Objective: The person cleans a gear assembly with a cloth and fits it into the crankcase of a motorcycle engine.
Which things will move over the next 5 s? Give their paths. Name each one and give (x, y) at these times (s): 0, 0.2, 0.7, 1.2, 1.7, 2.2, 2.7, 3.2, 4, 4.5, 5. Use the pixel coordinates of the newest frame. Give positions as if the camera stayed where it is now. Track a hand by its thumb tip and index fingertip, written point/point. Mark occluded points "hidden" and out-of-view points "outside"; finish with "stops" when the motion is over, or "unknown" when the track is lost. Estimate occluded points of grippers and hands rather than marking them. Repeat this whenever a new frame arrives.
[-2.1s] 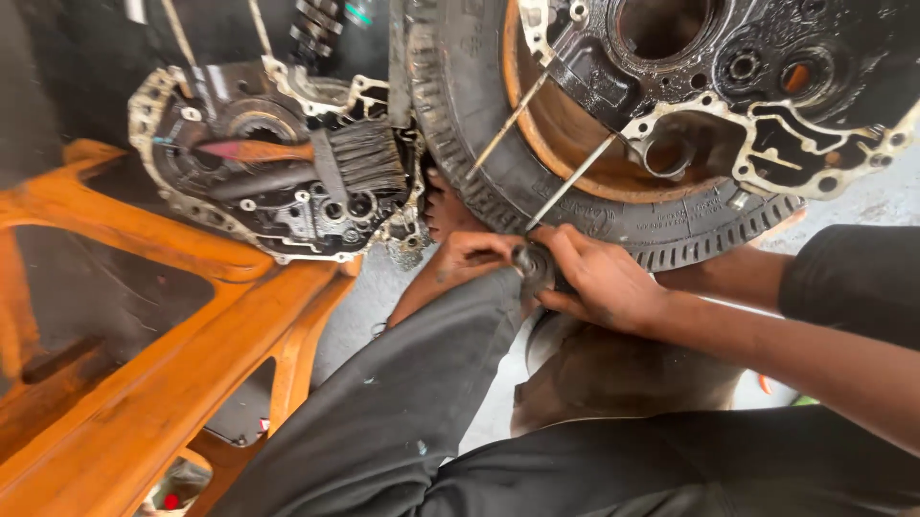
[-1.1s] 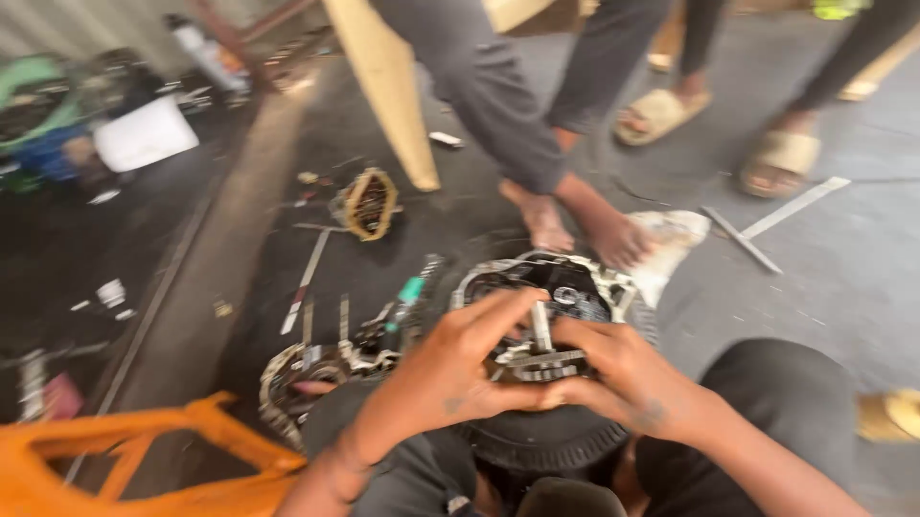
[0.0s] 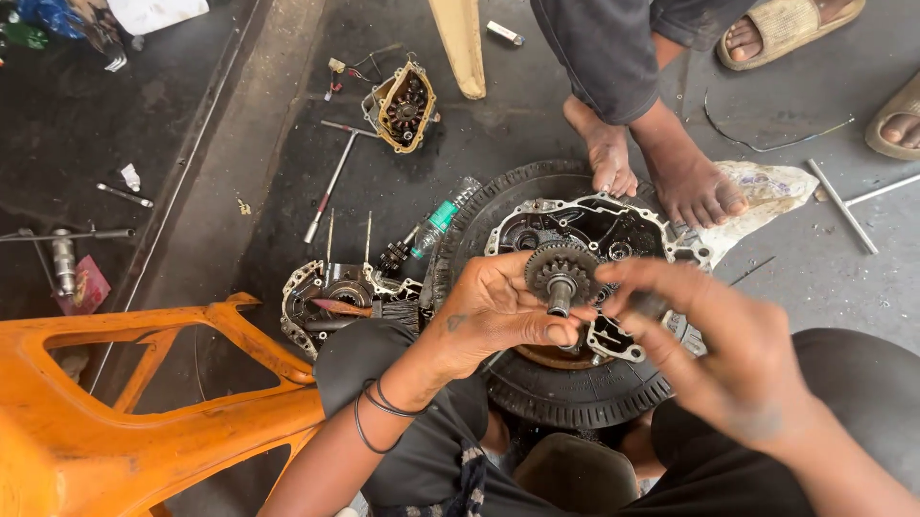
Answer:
steel gear assembly on a short shaft: (561, 276) (571, 287) (579, 286) (578, 291) (569, 295) (565, 297) (572, 296) (573, 297) (579, 300) (571, 297) (572, 343)
left hand: (568, 332)/(586, 275) (576, 344)/(593, 296) (566, 300)/(608, 301) (584, 332)/(600, 313) (573, 334)/(585, 307) (574, 350)/(581, 315) (583, 354)/(599, 293) (574, 332)/(588, 311) (572, 322)/(595, 311) (576, 352)/(589, 299) (594, 410)/(572, 314)
right hand: (631, 315)/(619, 269) (599, 341)/(584, 294) (600, 341)/(601, 274) (598, 348)/(591, 307) (584, 354)/(567, 316) (598, 359)/(579, 332) (608, 383)/(599, 258) (598, 324)/(573, 278) (598, 316)/(576, 300) (596, 318)/(580, 269) (590, 392)/(564, 337)

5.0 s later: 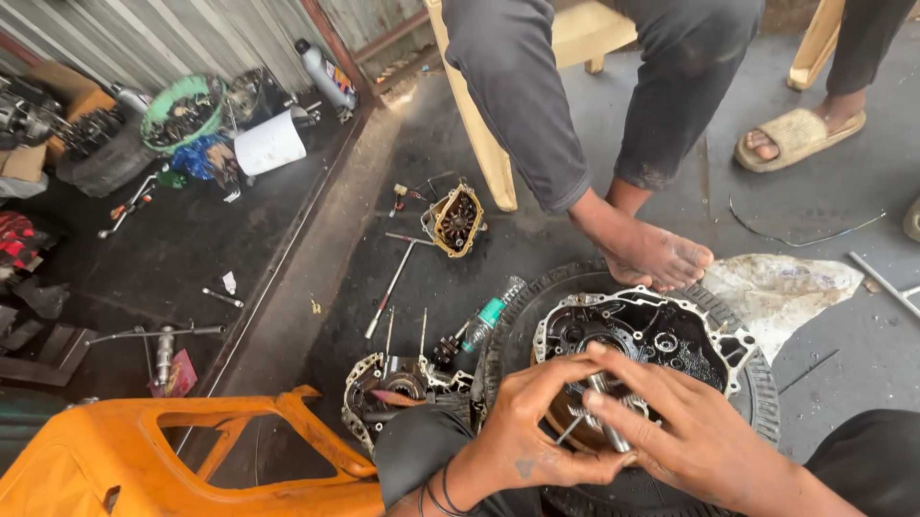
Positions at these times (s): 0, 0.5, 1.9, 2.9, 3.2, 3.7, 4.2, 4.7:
steel gear assembly on a short shaft: (601, 398) (627, 430) (593, 411) (589, 396) (612, 398) (588, 405) (573, 406) (590, 447)
left hand: (626, 460)/(597, 368) (646, 489)/(634, 416) (613, 461)/(590, 366) (623, 431)/(590, 348) (640, 434)/(611, 350) (625, 435)/(593, 358) (607, 436)/(578, 361) (626, 463)/(610, 403)
right hand: (625, 452)/(592, 391) (634, 450)/(628, 390) (645, 430)/(665, 393) (617, 390)/(602, 312) (649, 364)/(626, 321) (640, 375)/(607, 333) (613, 355)/(605, 320) (578, 428)/(566, 351)

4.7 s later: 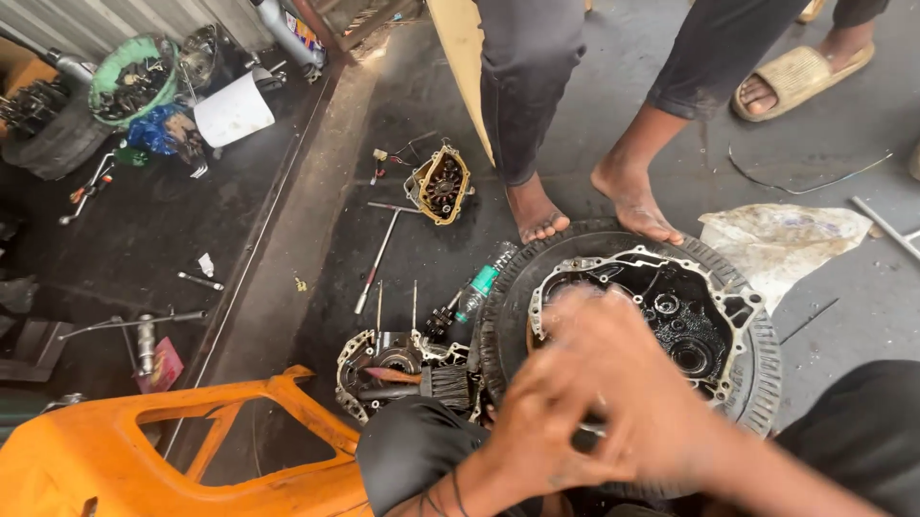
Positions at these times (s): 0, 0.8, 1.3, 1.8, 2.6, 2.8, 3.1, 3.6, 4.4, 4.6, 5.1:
steel gear assembly on a short shaft: (588, 428) (600, 412) (608, 400) (603, 391) (597, 379) (596, 377) (595, 379) (566, 383) (583, 373) (576, 345) (638, 301)
left hand: (626, 441)/(607, 381) (624, 388)/(612, 340) (638, 430)/(605, 365) (606, 417)/(599, 376) (621, 407)/(598, 357) (618, 395)/(578, 355) (611, 397)/(577, 341) (597, 405)/(560, 349) (605, 386)/(578, 327) (604, 373)/(573, 318) (664, 327)/(634, 271)
right hand: (574, 413)/(557, 331) (540, 440)/(526, 309) (606, 298)/(612, 239) (560, 431)/(540, 323) (589, 381)/(562, 311) (613, 321)/(624, 264) (594, 345)/(584, 283) (599, 335)/(591, 269) (587, 377)/(578, 277) (606, 329)/(597, 263) (647, 245)/(646, 201)

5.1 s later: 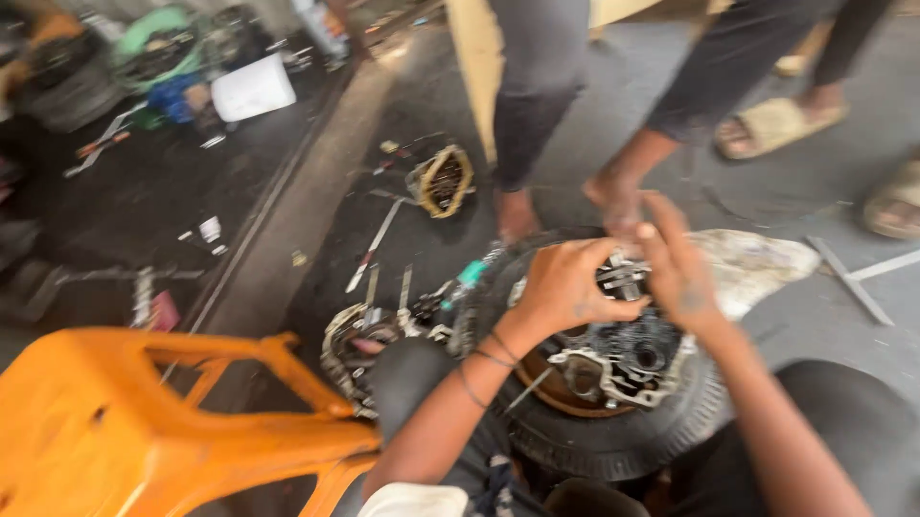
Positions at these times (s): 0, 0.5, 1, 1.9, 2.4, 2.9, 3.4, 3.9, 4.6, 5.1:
steel gear assembly on a short shaft: (622, 277) (613, 258) (612, 264) (716, 276) hidden outside (572, 264) (499, 304) (504, 267) (499, 266)
left hand: (642, 301)/(622, 250) (640, 281)/(614, 235) (638, 296)/(613, 248) (739, 304)/(732, 248) unknown
right hand: (635, 234)/(639, 196) (632, 234)/(658, 184) (645, 245)/(672, 204) (795, 268)/(834, 216) unknown

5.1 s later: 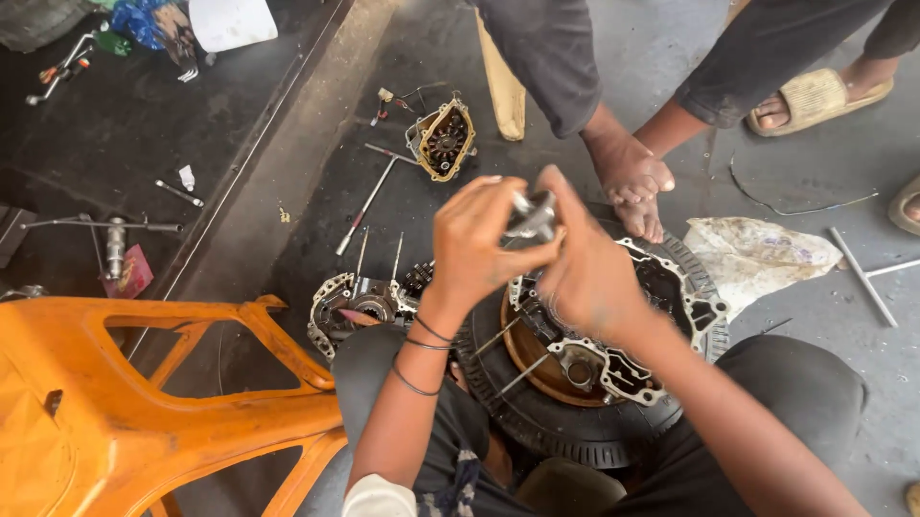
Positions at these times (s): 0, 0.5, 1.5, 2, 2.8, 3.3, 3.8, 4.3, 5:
steel gear assembly on a short shaft: (529, 218) (552, 213) (581, 207) (570, 196) (513, 188) (557, 299) (555, 335) (560, 319) (592, 324)
left hand: (561, 228)/(524, 181) (581, 229)/(539, 173) (591, 221)/(567, 163) (581, 208)/(558, 151) (525, 203)/(500, 146) (553, 325)/(539, 288) (543, 349)/(537, 323) (563, 345)/(543, 319) (582, 348)/(580, 317)
right hand: (548, 264)/(555, 210) (613, 230)/(595, 185) (627, 244)/(624, 192) (576, 331)/(559, 312) (656, 302)/(639, 292) (712, 244)/(702, 245) (651, 282)/(654, 266) (653, 284)/(659, 260) (657, 281)/(663, 252)

